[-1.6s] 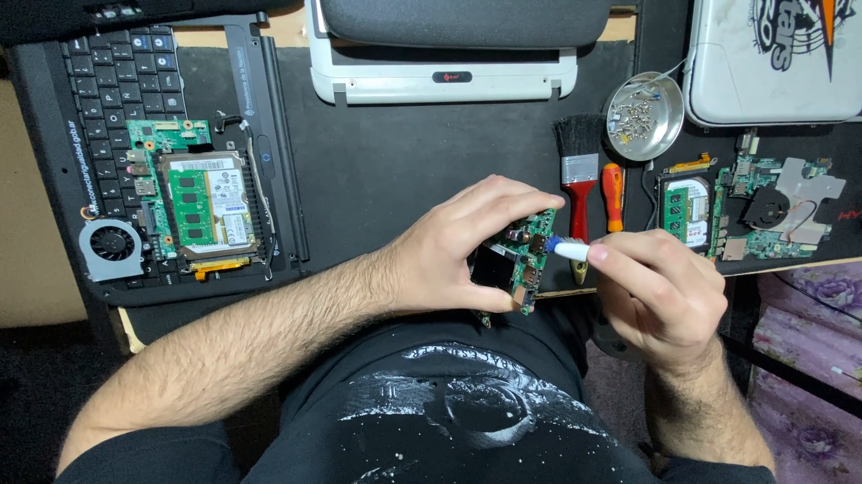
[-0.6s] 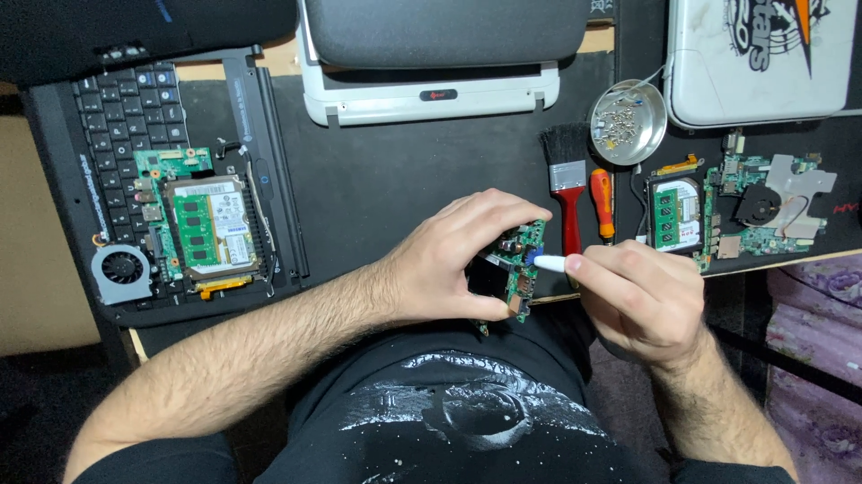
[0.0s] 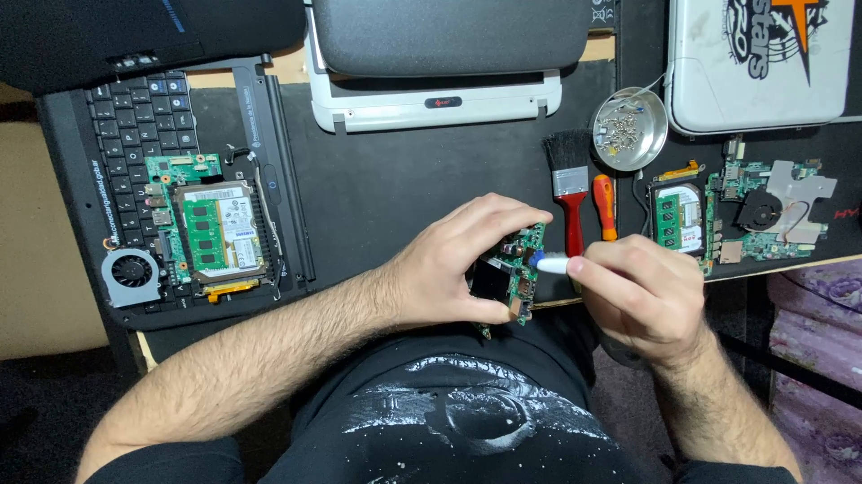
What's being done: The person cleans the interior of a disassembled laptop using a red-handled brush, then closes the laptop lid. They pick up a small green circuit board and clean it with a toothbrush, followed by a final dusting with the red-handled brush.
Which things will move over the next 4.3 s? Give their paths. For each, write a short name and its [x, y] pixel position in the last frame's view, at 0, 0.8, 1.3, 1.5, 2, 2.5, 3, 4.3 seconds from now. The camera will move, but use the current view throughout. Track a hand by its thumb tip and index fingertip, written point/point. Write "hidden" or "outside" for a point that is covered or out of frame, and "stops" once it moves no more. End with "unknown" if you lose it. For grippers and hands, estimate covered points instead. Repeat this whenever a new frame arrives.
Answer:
white toothbrush with blue bristles: [566, 266] [581, 260] [564, 256] [558, 260] [561, 294] [557, 261] [563, 269] [561, 262]
right hand: [586, 274]/[574, 263] [595, 272]/[591, 259] [582, 265]/[572, 254] [577, 271]/[566, 259] [582, 286]/[571, 275] [570, 273]/[564, 262] [576, 283]/[570, 264] [571, 268]/[574, 260]

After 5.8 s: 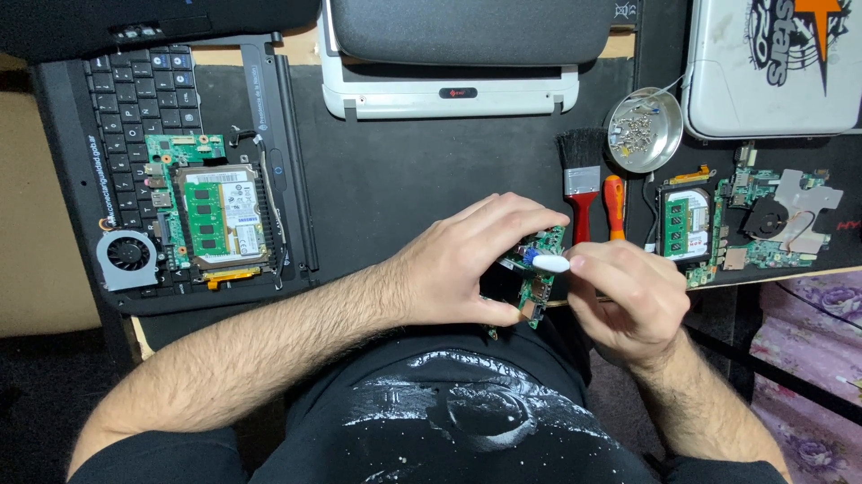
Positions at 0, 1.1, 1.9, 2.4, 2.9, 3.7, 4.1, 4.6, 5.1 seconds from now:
white toothbrush with blue bristles: [567, 265] [567, 266] [583, 267] [571, 269] [587, 274] [573, 263] [588, 277] [613, 269] [647, 271]
left hand: [529, 312]/[561, 222] [527, 312]/[559, 224] [528, 314]/[562, 224] [530, 312]/[564, 225] [530, 314]/[564, 225] [527, 313]/[562, 226] [528, 312]/[562, 227] [535, 311]/[564, 221] [516, 306]/[540, 221]
right hand: [571, 274]/[578, 262] [570, 278]/[577, 264] [587, 271]/[593, 258] [575, 270]/[581, 263] [587, 279]/[598, 270] [575, 272]/[583, 264] [592, 280]/[596, 272] [625, 275]/[622, 272] [610, 277]/[601, 263]

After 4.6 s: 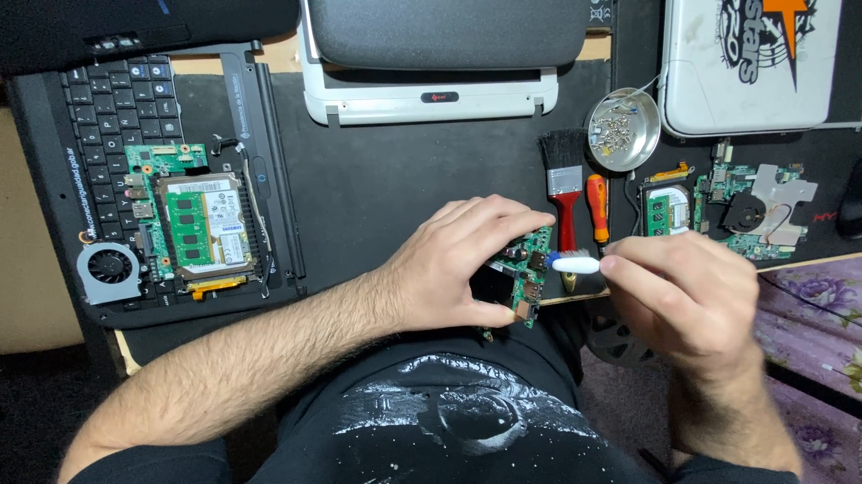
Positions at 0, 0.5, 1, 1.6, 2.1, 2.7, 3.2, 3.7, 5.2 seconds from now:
small green circuit board: [516, 277] [517, 277] [505, 280] [500, 266] stops
white toothbrush with blue bristles: [597, 266] [629, 267] [626, 248] [584, 288] [594, 288] [614, 297] [615, 285] [612, 275] [573, 288]
left hand: [522, 310]/[547, 221] [504, 306]/[525, 221] [507, 310]/[537, 224] [523, 307]/[534, 206] [516, 299]/[532, 211] [515, 299]/[533, 210] [524, 301]/[538, 206] [519, 299]/[537, 209] [514, 299]/[536, 209]
right hand: [608, 273]/[605, 269] [594, 275]/[585, 261] [631, 253]/[636, 245] [572, 298]/[554, 284] [571, 305]/[549, 285] [589, 311]/[566, 297] [585, 288]/[555, 285] [584, 297]/[558, 280] [579, 295]/[570, 283]

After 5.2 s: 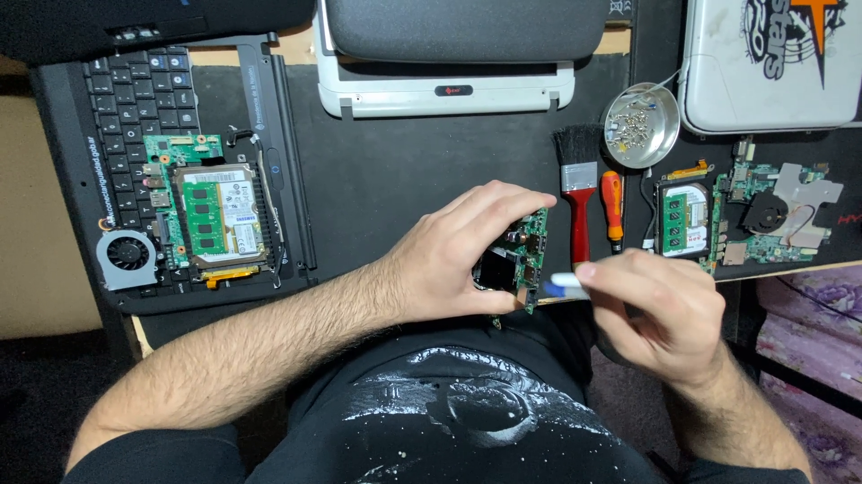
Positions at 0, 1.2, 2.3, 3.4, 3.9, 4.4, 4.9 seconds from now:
white toothbrush with blue bristles: [585, 284] [590, 279] [553, 265] [553, 275] [559, 265] [552, 267] [554, 276]
right hand: [591, 291]/[582, 278] [571, 285]/[558, 279] [563, 282]/[563, 262] [569, 281]/[559, 271] [568, 272]/[570, 258] [560, 271]/[559, 264] [563, 278]/[561, 266]

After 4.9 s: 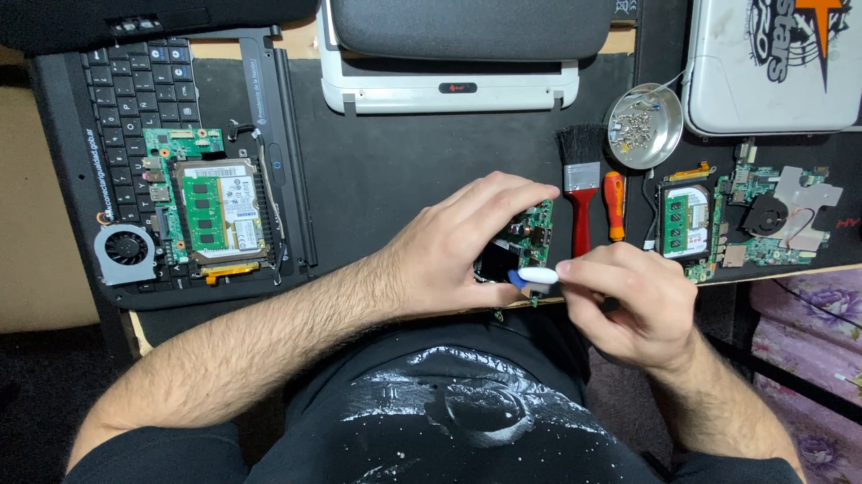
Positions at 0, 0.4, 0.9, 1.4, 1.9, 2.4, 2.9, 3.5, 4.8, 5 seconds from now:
small green circuit board: [520, 249] [520, 247] [518, 251] [518, 251] [506, 250] [508, 251] [505, 248] [499, 244] [504, 252] [500, 252]
white toothbrush with blue bristles: [558, 276] [560, 265] [583, 290] [567, 292] [519, 223] [525, 237] stops
red-handled paintbrush: [582, 199] [582, 199] [582, 199] [582, 199] [582, 199] [563, 203] [725, 235] [660, 256] [710, 255] [713, 225]
left hand: [539, 292]/[552, 191] [542, 290]/[552, 189] [518, 284]/[550, 190] [529, 289]/[556, 193] [504, 285]/[544, 191] [525, 290]/[543, 192] [520, 294]/[535, 197] stops
right hand: [567, 279]/[565, 266] [564, 277]/[569, 260] [591, 282]/[588, 275] [584, 288]/[578, 276] [525, 224]/[524, 206] [576, 244]/[581, 218] [834, 254]/[842, 238] [668, 281]/[710, 250] [710, 250]/[757, 235] [708, 236]/[745, 218]

